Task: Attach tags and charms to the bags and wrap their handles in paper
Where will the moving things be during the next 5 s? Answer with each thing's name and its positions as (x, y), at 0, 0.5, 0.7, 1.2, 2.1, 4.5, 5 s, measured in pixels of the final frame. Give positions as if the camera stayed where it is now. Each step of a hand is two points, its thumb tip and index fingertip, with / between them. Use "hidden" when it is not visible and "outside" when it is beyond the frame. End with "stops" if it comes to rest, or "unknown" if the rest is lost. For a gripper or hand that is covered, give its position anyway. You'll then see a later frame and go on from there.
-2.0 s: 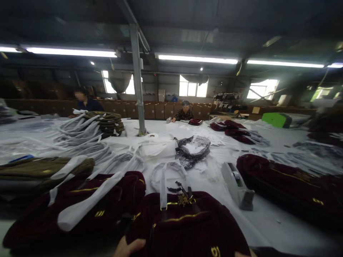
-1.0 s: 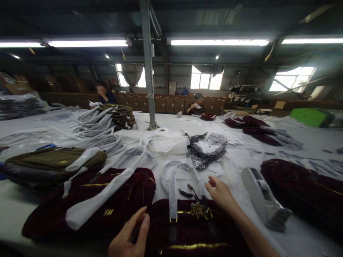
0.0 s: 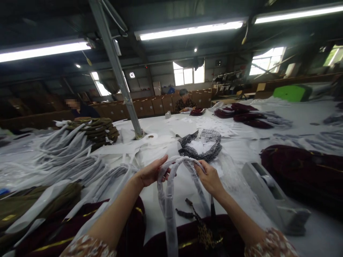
burgundy handbag with paper-wrapped handles and gold charm: (193, 237) (209, 231) (218, 240) (229, 242) (247, 241) hidden hidden
left hand: (168, 157)/(175, 166) (169, 166)/(165, 178) (172, 158)/(177, 178) (177, 178)/(180, 175) (180, 143)/(179, 153) unknown
right hand: (197, 165)/(194, 167) (204, 179)/(202, 179) (194, 182)/(197, 151) (196, 172)/(197, 173) (194, 170)/(193, 163) (203, 157)/(207, 145) (200, 151)/(201, 149)

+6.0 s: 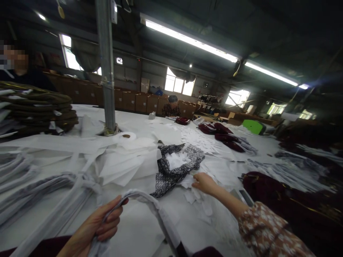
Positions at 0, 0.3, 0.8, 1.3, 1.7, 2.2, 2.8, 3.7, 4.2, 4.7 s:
burgundy handbag with paper-wrapped handles and gold charm: (155, 214) (156, 218) (160, 237) (156, 245) (155, 249) outside hidden hidden hidden hidden
small white paper strip: hidden hidden hidden (188, 190) (192, 195) (200, 208) outside hidden hidden hidden
right hand: (195, 183)/(196, 184) (200, 178)/(199, 183) (201, 198)/(204, 193) (192, 192)/(190, 195) (187, 182)/(187, 188) (193, 205)/(193, 208) outside unknown

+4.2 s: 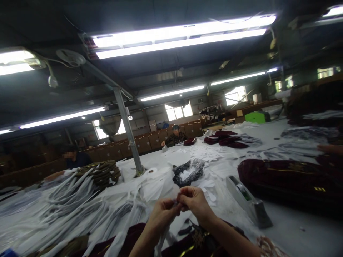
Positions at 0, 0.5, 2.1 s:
left hand: (184, 203)/(182, 213) (180, 204)/(180, 204) (174, 192)/(175, 196)

